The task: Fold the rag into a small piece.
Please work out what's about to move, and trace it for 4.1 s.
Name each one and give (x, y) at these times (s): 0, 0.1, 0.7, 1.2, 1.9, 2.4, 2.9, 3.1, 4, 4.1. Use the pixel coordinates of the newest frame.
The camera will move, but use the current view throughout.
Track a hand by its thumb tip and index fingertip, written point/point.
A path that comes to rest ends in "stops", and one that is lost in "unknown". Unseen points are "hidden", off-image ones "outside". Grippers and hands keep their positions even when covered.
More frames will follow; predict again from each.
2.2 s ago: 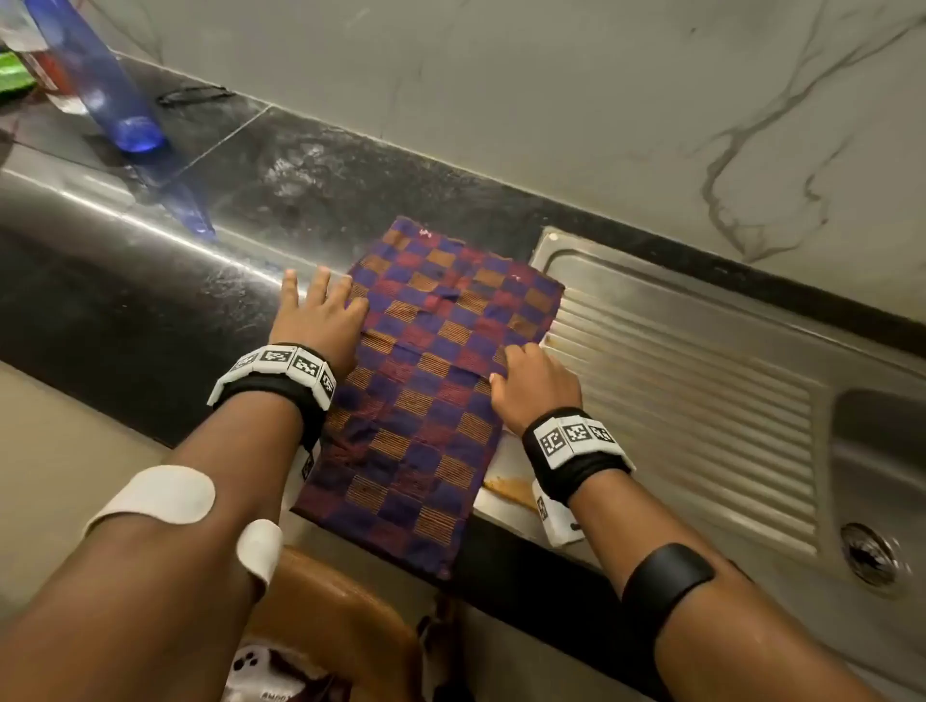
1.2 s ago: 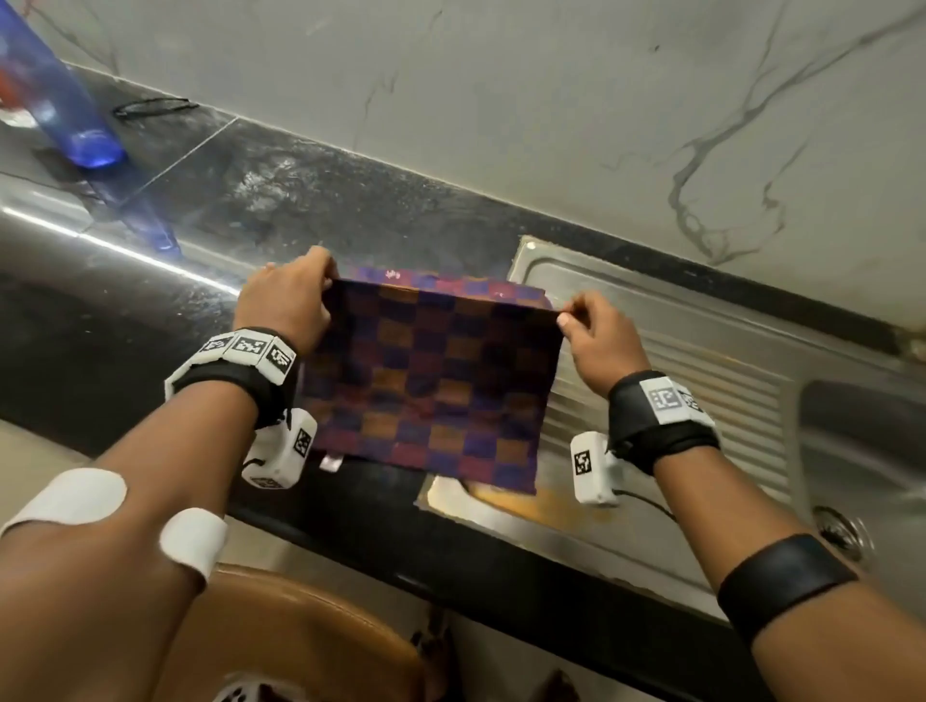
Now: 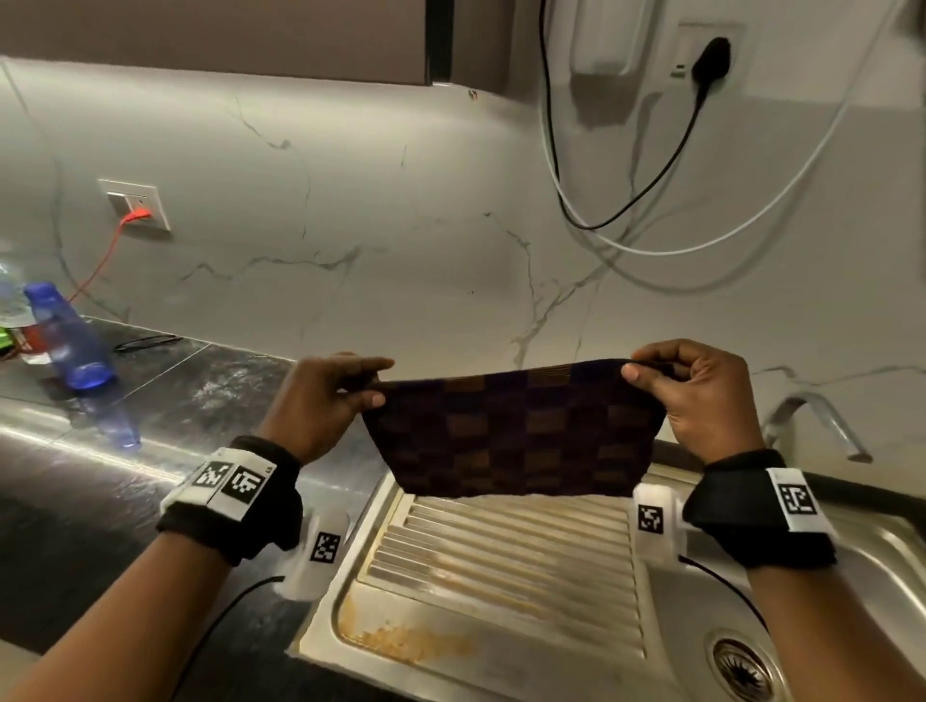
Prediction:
purple checkered rag: (515, 431) (514, 428) (489, 449) (462, 467) (467, 469) (456, 455) (390, 492) (394, 483) (507, 438) (511, 431)
left hand: (379, 397)/(396, 362) (377, 397)/(392, 380) (406, 395)/(403, 397) (461, 413)/(463, 405) (450, 436)/(470, 400) (432, 403)/(438, 414) (323, 456)/(336, 460) (333, 475)/(339, 470) (440, 343)/(457, 351) (444, 372)/(486, 390)
right hand: (620, 370)/(631, 362) (620, 370)/(625, 365) (561, 387)/(574, 383) (472, 410)/(476, 384) (477, 424)/(472, 379) (480, 462)/(475, 425) (442, 501)/(437, 490) (445, 453)/(443, 465) (511, 439)/(509, 411) (516, 428)/(514, 400)

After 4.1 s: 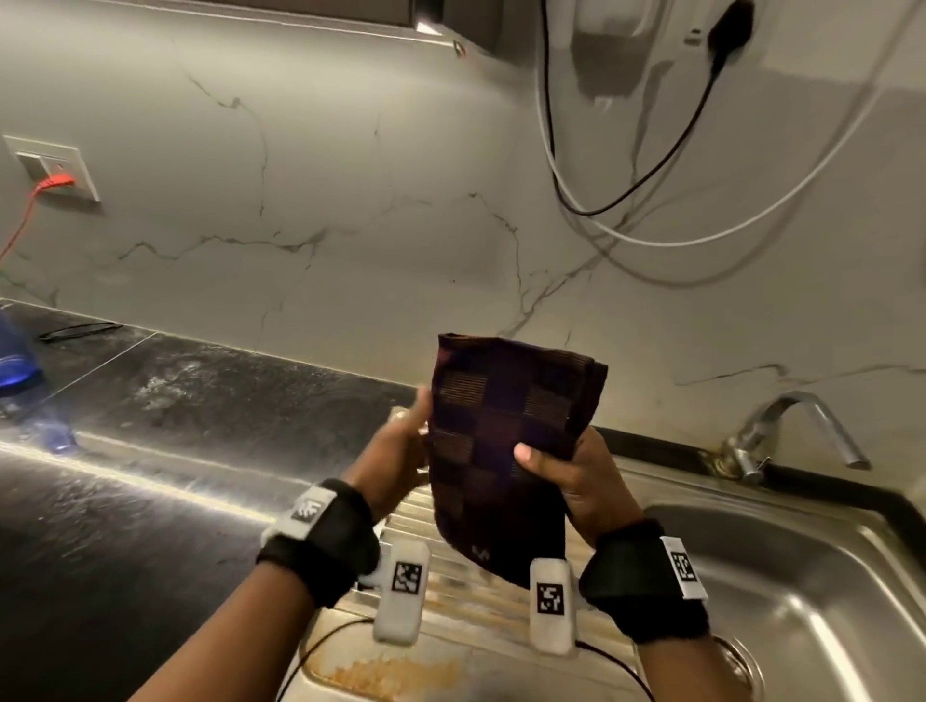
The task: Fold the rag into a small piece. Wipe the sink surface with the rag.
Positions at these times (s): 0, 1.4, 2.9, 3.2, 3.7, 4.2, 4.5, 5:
purple checkered rag: (506, 452) (513, 482) (603, 466) (588, 478) (420, 470) (609, 511) (573, 502) (462, 477)
left hand: (430, 384)/(477, 402) (478, 451)/(493, 446) (399, 475)/(403, 459) (352, 500)/(371, 456) (359, 480)/(374, 457) (347, 497)/(372, 456) (359, 477)/(367, 458) (355, 491)/(371, 458)
right hand: (512, 448)/(510, 414) (586, 475)/(565, 480) (622, 489)/(602, 464) (594, 497)/(596, 483) (413, 489)/(400, 455) (611, 519)/(603, 498) (563, 505)/(566, 506) (439, 494)/(446, 456)

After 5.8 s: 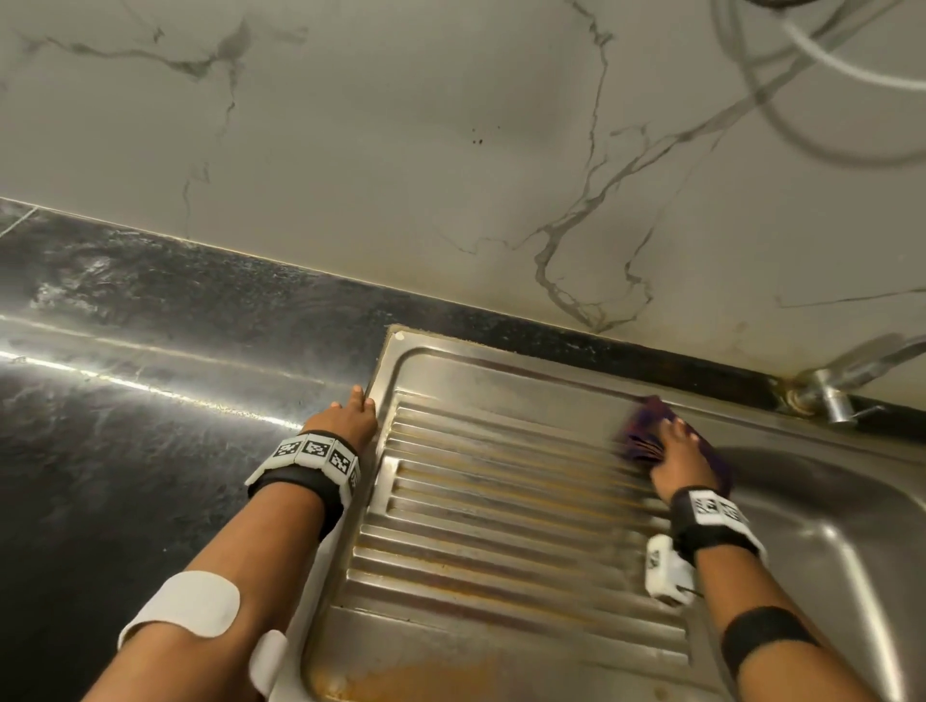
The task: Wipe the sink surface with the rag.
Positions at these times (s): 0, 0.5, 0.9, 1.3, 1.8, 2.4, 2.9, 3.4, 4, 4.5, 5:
purple checkered rag: (668, 441) (526, 403) (429, 392) (447, 432) (670, 478) (577, 474) (576, 475) (647, 485) (422, 426) (420, 450) (420, 446)
left hand: (344, 452)/(368, 399) (348, 450)/(367, 403) (350, 441)/(366, 396) (359, 436)/(364, 400) (366, 414)/(364, 400) (341, 448)/(355, 400) (348, 455)/(362, 406) (334, 481)/(361, 405) (354, 458)/(362, 405) stops
right hand: (665, 468)/(663, 423) (504, 411)/(506, 371) (413, 409)/(401, 365) (435, 442)/(416, 402) (669, 490)/(649, 455) (563, 483)/(547, 450) (569, 477)/(548, 444) (639, 491)/(627, 462) (397, 440)/(385, 406) (391, 465)/(379, 432) (394, 471)/(381, 422)

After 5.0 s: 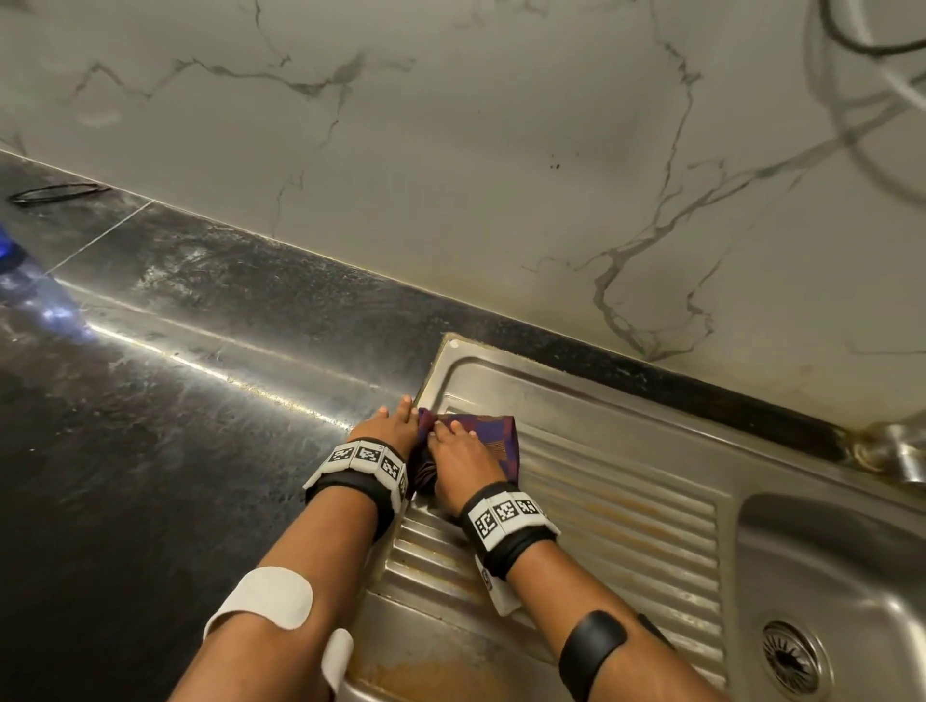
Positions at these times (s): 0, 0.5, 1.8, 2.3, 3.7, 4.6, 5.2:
purple checkered rag: (466, 452) (572, 501) (653, 531) (700, 571) (513, 497) (562, 515) (454, 485)
left hand: (403, 452)/(416, 407) (393, 452)/(416, 406) (376, 514)/(414, 427) (380, 518)/(414, 427) (388, 477)/(412, 429) (373, 493)/(408, 428) (396, 468)/(410, 434)
right hand: (440, 473)/(431, 423) (560, 500)/(532, 459) (643, 532)/(620, 490) (692, 580)/(669, 535) (502, 509)/(480, 468) (553, 533)/(533, 479) (434, 503)/(412, 454)

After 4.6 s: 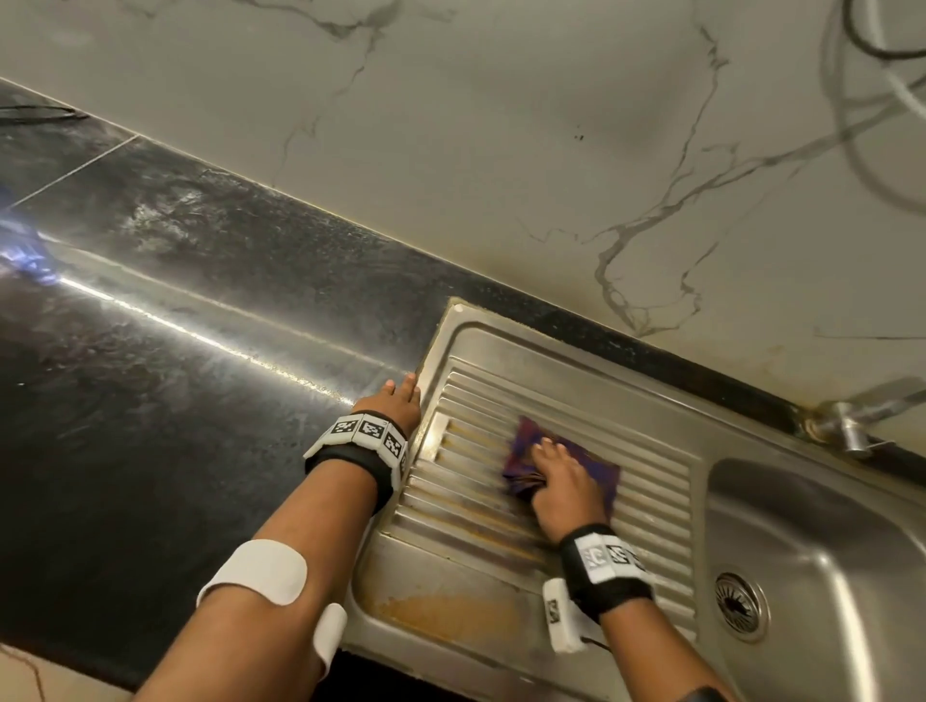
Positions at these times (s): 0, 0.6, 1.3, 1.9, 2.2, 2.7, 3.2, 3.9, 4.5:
purple checkered rag: (560, 469) (461, 438) (481, 454) (490, 461) (479, 458) (674, 535) (553, 487) (710, 571) (500, 481)
left hand: (383, 444)/(416, 384) (406, 421)/(417, 391) (395, 431)/(415, 385) (389, 439)/(416, 384) (400, 432)/(415, 385) (392, 451)/(411, 401) (390, 483)/(399, 421) (364, 519)/(411, 423) (383, 470)/(399, 426)
right hand: (551, 484)/(533, 436) (442, 454)/(421, 408) (468, 464)/(450, 414) (472, 470)/(461, 428) (466, 464)/(450, 422) (664, 535)/(644, 503) (541, 499)/(528, 460) (709, 585)/(685, 533) (483, 487)/(471, 471)

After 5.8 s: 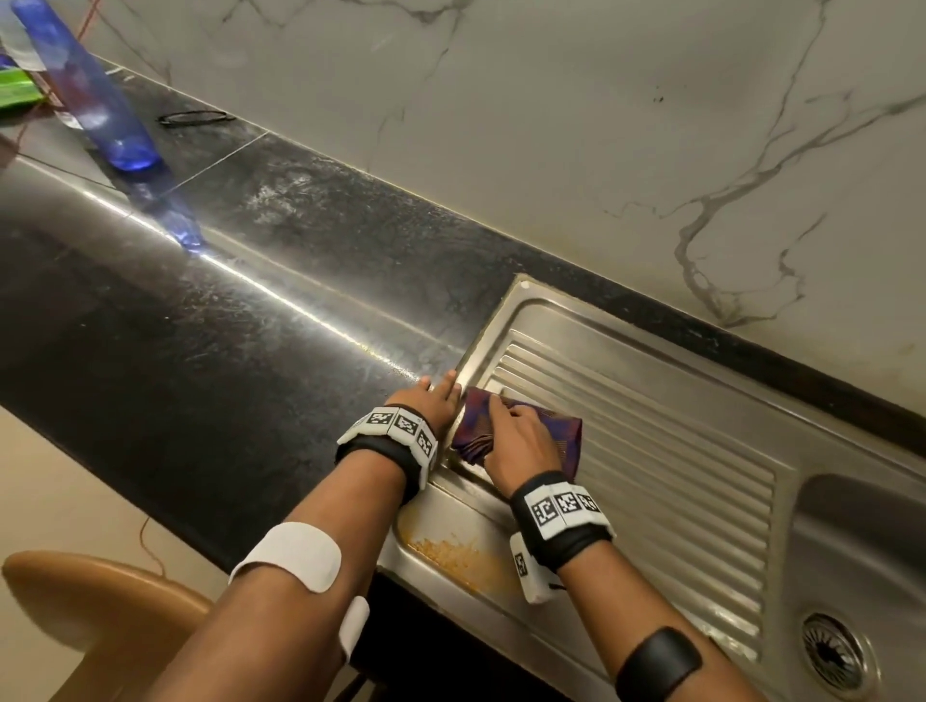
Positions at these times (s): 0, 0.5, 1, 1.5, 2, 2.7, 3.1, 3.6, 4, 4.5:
purple checkered rag: (517, 434) (512, 432) (510, 446) (601, 498) (521, 453) (787, 617) (776, 622) (548, 489) (497, 467) (725, 598)
left hand: (438, 418)/(455, 385) (429, 431)/(454, 381) (431, 415)/(450, 382) (425, 421)/(458, 383) (434, 420)/(455, 379) (411, 474)/(448, 390) (417, 461)/(441, 400) (421, 437)/(441, 403) (416, 447)/(440, 406) (425, 447)/(448, 405)
right hand: (494, 446)/(496, 392) (490, 439)/(491, 406) (495, 451)/(491, 427) (578, 500)/(567, 470) (505, 458)/(494, 422) (777, 613)/(759, 559) (768, 634)/(743, 572) (511, 490)/(511, 463) (478, 475)/(465, 437) (709, 599)/(682, 541)

